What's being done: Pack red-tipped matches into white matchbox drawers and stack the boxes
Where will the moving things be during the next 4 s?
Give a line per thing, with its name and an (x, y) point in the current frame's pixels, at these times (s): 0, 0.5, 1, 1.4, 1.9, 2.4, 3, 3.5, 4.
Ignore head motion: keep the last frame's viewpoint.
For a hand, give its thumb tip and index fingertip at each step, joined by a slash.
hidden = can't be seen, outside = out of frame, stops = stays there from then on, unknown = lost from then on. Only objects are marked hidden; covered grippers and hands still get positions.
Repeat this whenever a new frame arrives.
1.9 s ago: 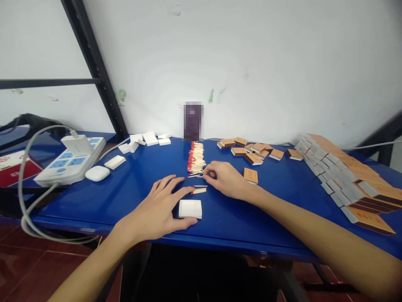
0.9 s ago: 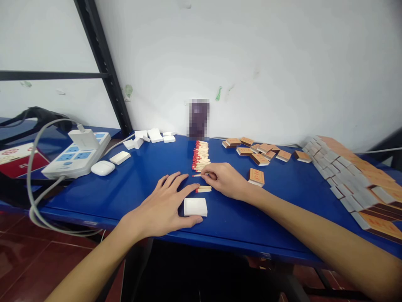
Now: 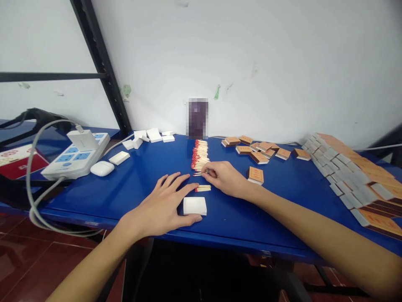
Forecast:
left hand: (201, 218)/(199, 187) (201, 218)/(199, 184) (202, 218)/(200, 185) (202, 219)/(199, 184) (202, 218)/(195, 189) (201, 218)/(189, 198) stops
right hand: (204, 175)/(203, 177) (209, 176)/(209, 180) (208, 173)/(208, 177) (207, 173)/(206, 176) (208, 179)/(209, 184) (208, 181)/(208, 185) (204, 181)/(206, 184) (201, 184)/(207, 185) (200, 186)/(207, 185)

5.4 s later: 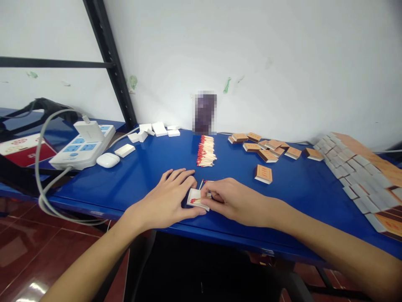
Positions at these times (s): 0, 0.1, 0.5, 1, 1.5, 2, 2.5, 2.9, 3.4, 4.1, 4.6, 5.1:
white matchbox drawer: (198, 199) (196, 199) (197, 199) (197, 200) (198, 199) (200, 201) (201, 200) (202, 199) (198, 190) (197, 192) (198, 193) (198, 195)
few red-tipped matches: (201, 185) (201, 185) (201, 185) (201, 185) (206, 183) (211, 182) (212, 181) (212, 182) (215, 181) (219, 183) (204, 189) (201, 195)
left hand: (207, 212)/(196, 194) (207, 211)/(195, 195) (208, 210)/(196, 194) (206, 211)/(194, 196) (206, 210)/(197, 193) (202, 217)/(209, 188) (204, 217)/(210, 184) (202, 208)/(200, 194) (201, 197)/(196, 185) (201, 198)/(195, 188) (202, 202)/(197, 186) (202, 204)/(195, 193)
right hand: (202, 201)/(208, 205) (199, 202)/(206, 207) (205, 199)/(208, 202) (206, 193)/(207, 197) (205, 188)/(199, 190) (219, 180)/(212, 181) (213, 183)/(211, 184) (213, 181)/(208, 181) (222, 183)/(219, 181) (227, 187)/(223, 181) (211, 193)/(208, 193) (200, 195)/(198, 198)

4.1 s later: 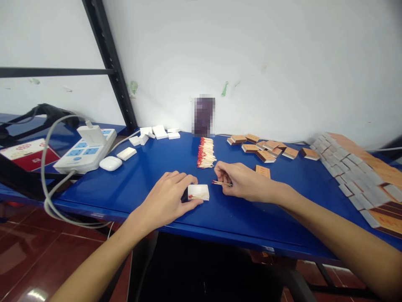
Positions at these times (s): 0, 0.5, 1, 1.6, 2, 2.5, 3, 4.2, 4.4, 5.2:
white matchbox drawer: (199, 192) (199, 194) (199, 196) (200, 195) (200, 195) (198, 193) (199, 194) (202, 200) (202, 200) (205, 197)
few red-tipped matches: (219, 183) (205, 189) (202, 195) hidden hidden hidden hidden hidden hidden hidden
left hand: (202, 198)/(196, 189) (204, 202)/(198, 187) (203, 204)/(196, 194) (202, 204)/(196, 195) (202, 202)/(200, 195) (200, 198)/(197, 189) (202, 202)/(198, 193) (204, 209)/(203, 196) (204, 209)/(203, 196) (205, 210)/(209, 189)
right hand: (227, 187)/(223, 182) (211, 194)/(209, 193) (201, 196)/(199, 198) (208, 187)/(205, 188) (224, 184)/(226, 188) (209, 191)/(208, 192) (214, 175)/(212, 173) (208, 177)/(207, 173) (210, 177)/(206, 172) (213, 175)/(208, 177)

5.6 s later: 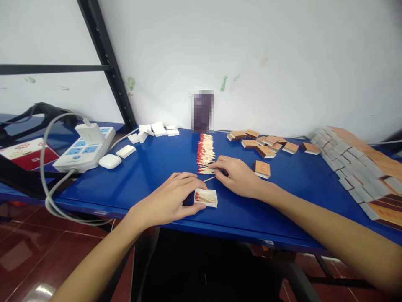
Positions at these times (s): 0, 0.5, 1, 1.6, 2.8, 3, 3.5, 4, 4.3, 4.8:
bunch of red-tipped matches: (206, 171) (205, 171) (204, 171) (204, 171) (205, 178) stops
left hand: (204, 206)/(208, 192) (203, 204)/(207, 188) (201, 204)/(205, 187) (202, 210)/(199, 189) (202, 206)/(198, 192) (202, 206)/(198, 192) (201, 207)/(197, 194) (205, 205)/(201, 191) (205, 204)/(201, 191) (204, 205)/(199, 194)
right hand: (215, 170)/(208, 172) (212, 175)/(211, 177) (210, 173)/(209, 176) (210, 172)/(210, 174) (207, 174)/(212, 178) (210, 170)/(211, 174) (210, 175)/(211, 179) (212, 170)/(210, 172) (212, 170)/(211, 174) (215, 173)/(215, 176)

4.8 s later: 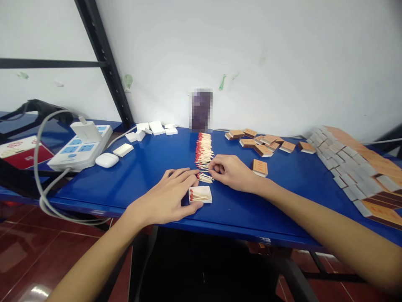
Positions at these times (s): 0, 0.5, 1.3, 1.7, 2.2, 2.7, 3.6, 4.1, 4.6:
bunch of red-tipped matches: (205, 178) (205, 178) (205, 178) (204, 178) (205, 179) (210, 180) (200, 194) (200, 191) (201, 196)
left hand: (203, 204)/(198, 192) (202, 204)/(198, 191) (202, 204)/(199, 191) (201, 205)/(197, 193) (200, 206)/(195, 192) (199, 206)/(195, 193) (202, 206)/(198, 192) (200, 200)/(198, 188) (199, 202)/(209, 188)
right hand: (213, 172)/(213, 175) (210, 168)/(208, 169) (207, 167)/(208, 170) (207, 170)/(210, 175) (203, 180)/(208, 182) (209, 180)/(214, 182) (201, 192)/(202, 193) (213, 183)/(215, 184) (215, 180)/(218, 183)

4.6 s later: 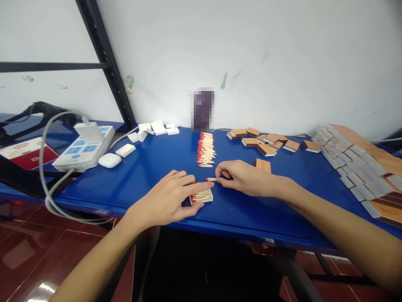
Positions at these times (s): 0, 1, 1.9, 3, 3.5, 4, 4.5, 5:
white matchbox drawer: (202, 195) (200, 187) (205, 192) (205, 198) stops
few red-tipped matches: hidden hidden hidden (206, 167) (207, 175) stops
left hand: (201, 202)/(211, 187) (201, 194)/(200, 176) (204, 195)/(201, 185) (205, 206)/(201, 192) stops
right hand: (217, 180)/(220, 183) (216, 181)/(219, 183) (213, 190)/(213, 188) (212, 168)/(212, 172) (209, 165)/(206, 166) (206, 165)/(210, 167) (203, 154)/(208, 159) (206, 169)/(209, 173)

